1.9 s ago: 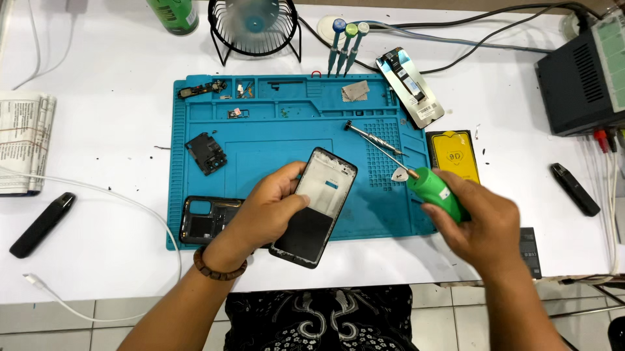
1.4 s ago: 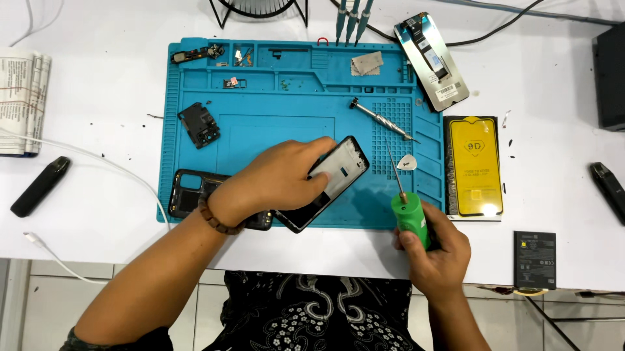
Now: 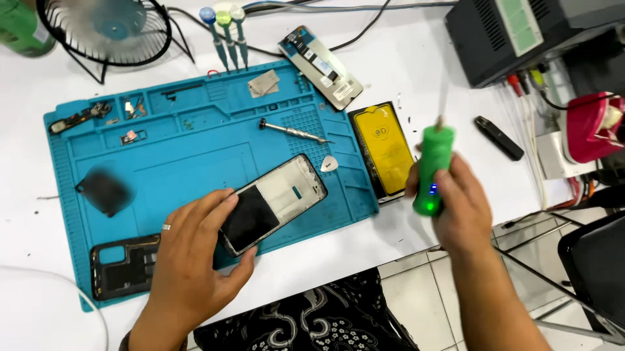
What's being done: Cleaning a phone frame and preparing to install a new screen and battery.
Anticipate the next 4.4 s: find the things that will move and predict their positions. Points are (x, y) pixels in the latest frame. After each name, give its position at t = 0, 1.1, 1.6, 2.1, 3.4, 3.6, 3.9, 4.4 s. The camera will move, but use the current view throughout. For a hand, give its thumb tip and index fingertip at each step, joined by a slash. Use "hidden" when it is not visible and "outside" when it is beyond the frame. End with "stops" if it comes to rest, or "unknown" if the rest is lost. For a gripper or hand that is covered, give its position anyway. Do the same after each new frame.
phone frame: (272, 204) (284, 210) (285, 228) (257, 255) (257, 211) (265, 213) (269, 217) (269, 237)
green rotary glue remover tool: (433, 171) (457, 86) stops
desk drawer: hidden hidden hidden hidden outside (595, 277) (543, 265) (464, 271)
left hand: (253, 246)/(236, 199) (263, 256)/(235, 197) (253, 275)/(212, 188) (220, 306)/(239, 202) (231, 218)/(213, 154) (242, 225)/(225, 157) (244, 234)/(230, 167) (249, 273)/(231, 208)
right hand: (438, 174)/(418, 150) (482, 96)/(498, 77) (298, 261)/(296, 195) (266, 318)/(242, 225) (470, 241)/(470, 245) (469, 247)/(459, 238) (456, 239)/(463, 244) (462, 239)/(465, 228)

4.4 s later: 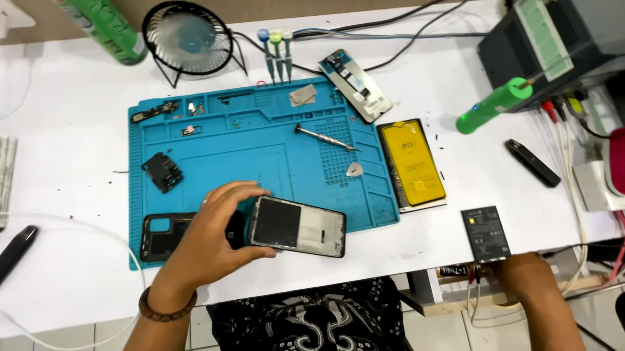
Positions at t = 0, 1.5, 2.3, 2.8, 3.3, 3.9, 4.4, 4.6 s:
phone frame: (297, 226) (300, 203) stops
orange toothbrush: hidden (414, 220) (356, 210) (360, 209) (355, 203) (360, 208) (360, 206) (362, 202)
green spray can: (105, 29) (105, 29) (105, 29) (140, 130) (179, 246) (271, 224) (271, 220) (252, 218)
black phone back cover: (181, 236) (190, 231) (163, 224) stops
left hand: (275, 253)/(267, 193) (196, 259)/(180, 199) (90, 105)/outside unknown
right hand: (491, 265)/(495, 254) (417, 233)/(413, 224) (361, 220)/(360, 209) (365, 220)/(362, 208) (367, 213)/(363, 204) (371, 220)/(370, 208) (372, 218)/(369, 208) (375, 213)/(373, 206)

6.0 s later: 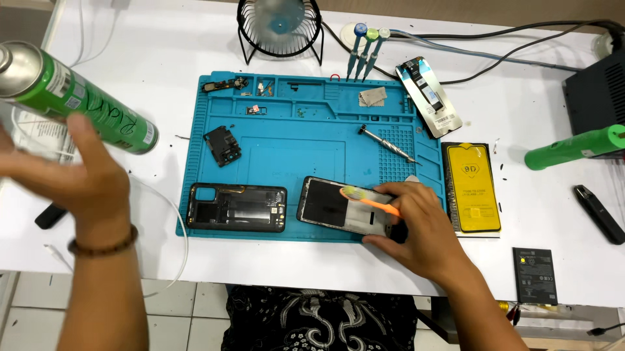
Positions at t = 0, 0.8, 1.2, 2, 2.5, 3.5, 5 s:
phone frame: (350, 209) (335, 228) (332, 224) (312, 209) (318, 215) (295, 187) (313, 200)
orange toothbrush: (386, 208) (375, 201) (365, 209) (367, 213) (370, 212) (403, 221) (350, 244)
left hand: (84, 113)/outside (270, 193)/(328, 168) (269, 190)/(319, 165) (248, 185)/(296, 155) (240, 185)/(293, 152) (226, 154)/(282, 124) (245, 192)/(286, 151)
right hand: (365, 241)/(387, 216) (390, 210)/(382, 209) (371, 216)/(372, 214) (372, 222)/(374, 215) (380, 225)/(378, 215) (399, 239)/(400, 237) (361, 250)/(365, 240)

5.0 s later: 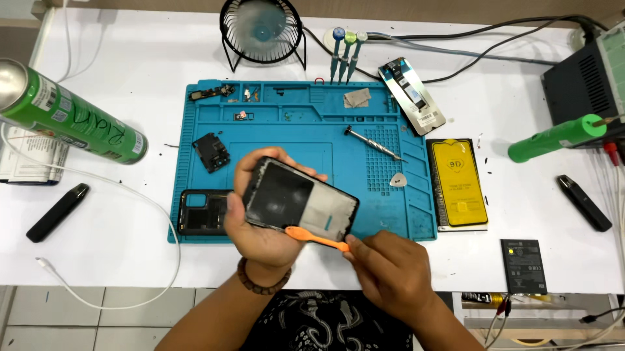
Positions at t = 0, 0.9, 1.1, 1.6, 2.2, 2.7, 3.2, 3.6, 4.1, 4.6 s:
phone frame: (301, 203) (318, 220) (310, 219) (308, 220) (316, 222) (312, 225) (306, 216) (268, 203) (273, 206) (289, 213)
orange toothbrush: (338, 245) (319, 251) (324, 248) (327, 242) (312, 254) (310, 257) (320, 251) (346, 252) (368, 220) (358, 224)
left hand: (229, 196)/(270, 156) (236, 233)/(289, 181) (228, 228)/(287, 179) (225, 241)/(286, 180) (227, 247)/(290, 183) (223, 255)/(288, 185) (213, 235)/(275, 172) (178, 218)/(238, 160) (179, 208)/(235, 159) (218, 195)/(274, 160)
right hand: (350, 250)/(353, 240) (331, 254)/(334, 244) (336, 253)/(337, 242) (334, 251)/(336, 240) (325, 254)/(328, 243) (322, 260)/(324, 248) (331, 256)/(334, 245) (351, 256)/(352, 244) (371, 228)/(374, 222) (363, 229)/(366, 224)

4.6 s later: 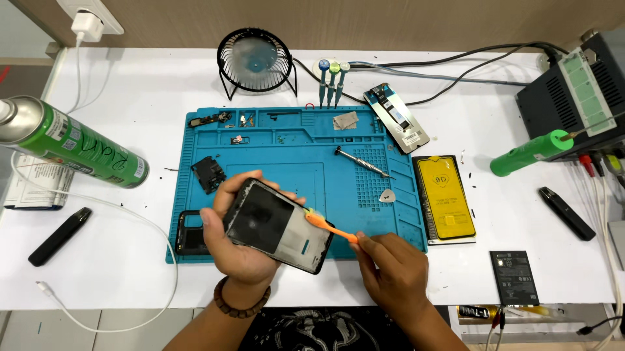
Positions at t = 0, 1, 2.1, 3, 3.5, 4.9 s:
phone frame: (279, 226) (311, 248) (314, 236) (318, 252) (323, 257) (325, 249)
orange toothbrush: (348, 236) (352, 219) (370, 242) (379, 220) (363, 230) (366, 227)
left hand: (213, 211)/(265, 177) (260, 207)/(311, 194) (271, 201)/(304, 198) (316, 214)/(328, 208) (326, 220)/(333, 220) (328, 218)/(338, 213)
right hand: (352, 241)/(356, 236) (353, 233)/(357, 229) (345, 253)/(347, 261) (386, 228)/(375, 221) (379, 233)/(377, 226) (384, 229)/(381, 229)

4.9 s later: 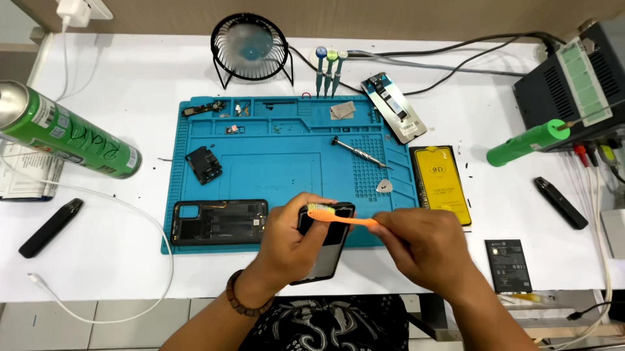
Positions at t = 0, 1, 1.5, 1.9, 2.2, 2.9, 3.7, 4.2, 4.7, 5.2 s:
phone frame: (323, 243) (306, 242) (325, 236) (318, 252) (317, 255) (326, 264) (328, 213) (318, 207) stops
orange toothbrush: (363, 221) (489, 186) (492, 197) stops
black phone back cover: (219, 222) (219, 222) (219, 222) (219, 222) (219, 222) (219, 222) (219, 222) (222, 228) (220, 237) (179, 206)
left hand: (326, 211)/(336, 207) (266, 186)/(308, 192) (283, 190)/(310, 191) (276, 211)/(306, 207) (278, 232)/(310, 221) (292, 224)/(320, 224) (221, 231)/(197, 196) (200, 251)/(186, 207) (214, 273)/(192, 216) (176, 236)/(140, 200)
right hand: (382, 223)/(379, 223) (497, 202)/(501, 200) (338, 262)/(352, 216) (341, 260)/(337, 235) (360, 236)/(357, 229) (367, 209)/(365, 207) (339, 244)/(346, 197) (328, 235)/(332, 194) (327, 236)/(332, 192) (324, 236)/(328, 198)

